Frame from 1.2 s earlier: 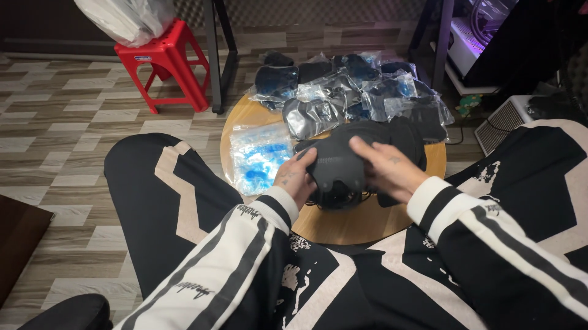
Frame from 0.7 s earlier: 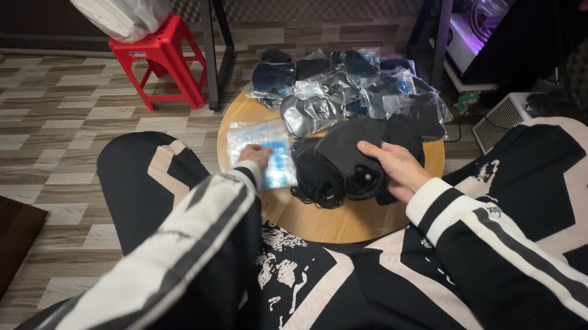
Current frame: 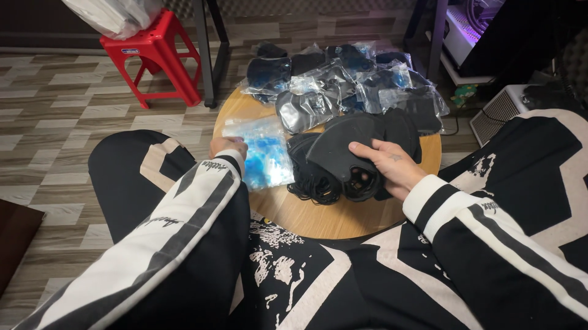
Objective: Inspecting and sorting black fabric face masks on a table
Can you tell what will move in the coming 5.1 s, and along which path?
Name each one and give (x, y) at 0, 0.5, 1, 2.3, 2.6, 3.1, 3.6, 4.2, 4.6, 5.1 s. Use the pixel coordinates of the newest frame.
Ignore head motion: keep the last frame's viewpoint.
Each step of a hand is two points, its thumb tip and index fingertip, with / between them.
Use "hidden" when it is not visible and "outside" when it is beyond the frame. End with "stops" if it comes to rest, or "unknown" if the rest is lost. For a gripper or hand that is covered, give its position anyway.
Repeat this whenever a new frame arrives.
black fabric mask: (345, 151) (342, 151) (343, 152) (362, 130) (357, 146) (347, 151) (340, 145) (330, 149) (317, 124) (328, 114)
clear plastic bag: (259, 151) (262, 151) (264, 152) (307, 157) (315, 162) (321, 159) (330, 149) (328, 147) (315, 120) (327, 109)
left hand: (247, 148)/(241, 141) (256, 138)/(249, 135) (252, 140)/(246, 133) (330, 159)/(322, 146) (339, 152)/(329, 139) (341, 154)/(336, 141) (313, 122)/(291, 117) (323, 141)/(311, 136) (294, 118)/(287, 121) (313, 128)/(298, 132)
right hand: (346, 145)/(349, 144) (341, 146)/(347, 142) (344, 148)/(349, 146) (360, 131)/(357, 115) (352, 152)/(358, 148) (353, 164)/(348, 159) (357, 151)/(356, 151) (354, 146)/(353, 144) (361, 152)/(361, 147) (349, 137)/(355, 140)

